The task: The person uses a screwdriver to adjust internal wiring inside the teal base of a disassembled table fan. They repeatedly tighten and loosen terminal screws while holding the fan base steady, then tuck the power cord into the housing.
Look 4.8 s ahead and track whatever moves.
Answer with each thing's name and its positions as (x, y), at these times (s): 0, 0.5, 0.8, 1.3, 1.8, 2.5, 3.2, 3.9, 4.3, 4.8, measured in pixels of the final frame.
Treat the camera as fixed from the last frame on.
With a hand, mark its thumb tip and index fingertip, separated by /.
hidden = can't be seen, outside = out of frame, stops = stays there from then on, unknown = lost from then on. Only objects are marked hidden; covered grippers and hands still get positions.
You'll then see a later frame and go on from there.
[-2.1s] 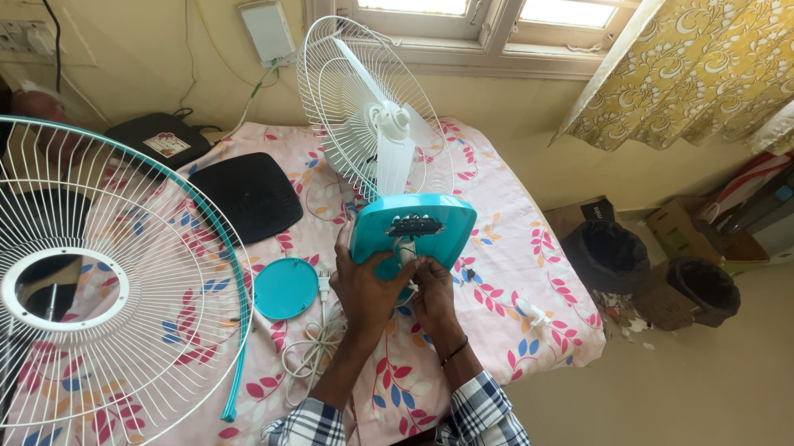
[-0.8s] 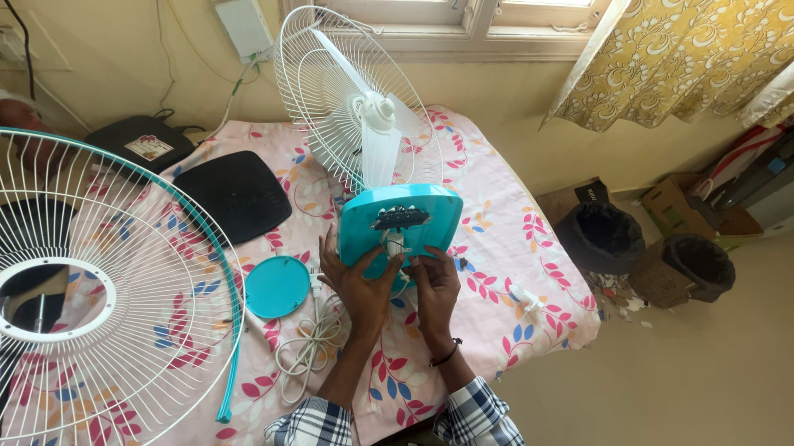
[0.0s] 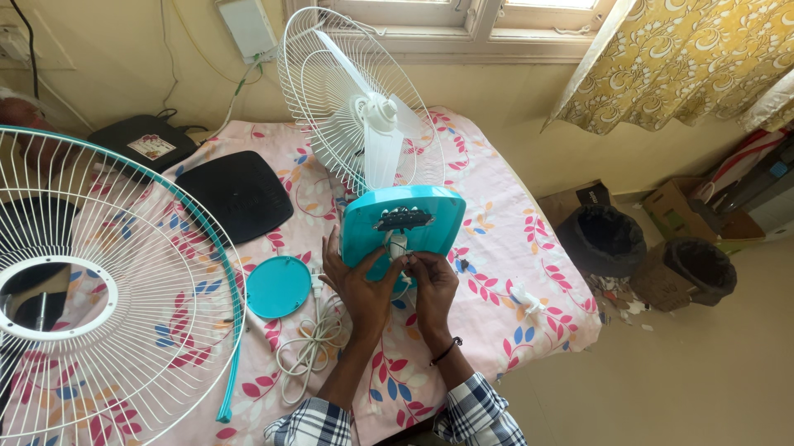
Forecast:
table fan with teal base: (399, 204) (400, 204) (399, 202) (400, 204) (400, 202) (389, 205) (378, 205) stops
left hand: (405, 262)/(388, 250) (406, 263)/(388, 250) (405, 262)/(389, 249) (405, 262)/(389, 251) (389, 262)/(356, 251) (353, 214)/(351, 196) (339, 225)/(337, 210) (349, 227)/(337, 215) (341, 225)/(336, 216) (341, 225)/(336, 216)

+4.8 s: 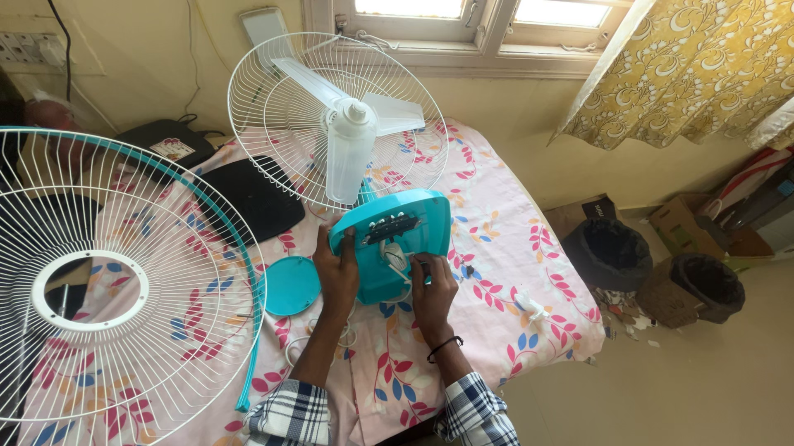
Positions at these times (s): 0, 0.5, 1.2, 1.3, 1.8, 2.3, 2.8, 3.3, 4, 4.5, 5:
table fan with teal base: (386, 209) (387, 210) (390, 210) (390, 210) (391, 208) (392, 209) (394, 211) (406, 211) (399, 210) (402, 210) (371, 212)
left hand: (350, 227)/(346, 219) (361, 240)/(345, 220) (373, 247)/(350, 222) (374, 247)/(349, 221) (400, 280)/(387, 253) (399, 270)/(387, 245) (398, 271)/(386, 247) (398, 271)/(391, 243) (369, 284)/(372, 257) (363, 253)/(326, 216) (309, 231)/(319, 245)
right hand: (414, 261)/(418, 257) (417, 259)/(419, 256) (416, 257)/(419, 257) (415, 256)/(419, 256) (413, 256)/(417, 256) (414, 255)/(416, 256) (455, 262)/(448, 264) (435, 280)/(440, 274) (386, 302)/(384, 297) (448, 289)/(452, 282) (456, 287)/(461, 276)

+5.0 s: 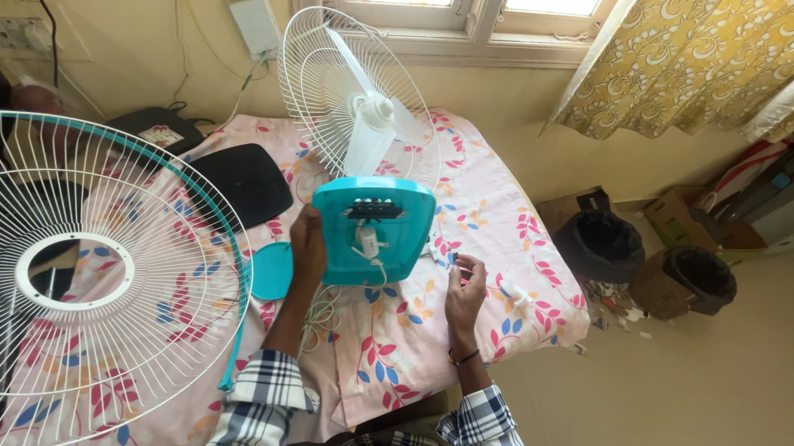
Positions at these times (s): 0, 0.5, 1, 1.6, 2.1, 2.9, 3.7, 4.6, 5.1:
table fan with teal base: (373, 195) (395, 193) (402, 195) (407, 194) (407, 194) (361, 186) (375, 193) (393, 190) (401, 189)
yellow-handled screwdriver: hidden hidden hidden hidden hidden hidden hidden (498, 237) (446, 269)
left hand: (314, 211)/(323, 225) (334, 204)/(350, 216) (349, 218)/(359, 227) (317, 231)/(323, 220) (264, 241)/(276, 226) (306, 240)/(296, 219) (311, 233)/(311, 216) (336, 218)/(347, 233) (392, 235)/(330, 191)
right hand: (456, 268)/(461, 258) (443, 265)/(444, 248) (443, 265)/(450, 241) (446, 265)/(450, 243) (434, 264)/(448, 243) (401, 271)/(404, 269) (405, 246)/(406, 236) (499, 253)/(500, 238) (443, 280)/(450, 259)

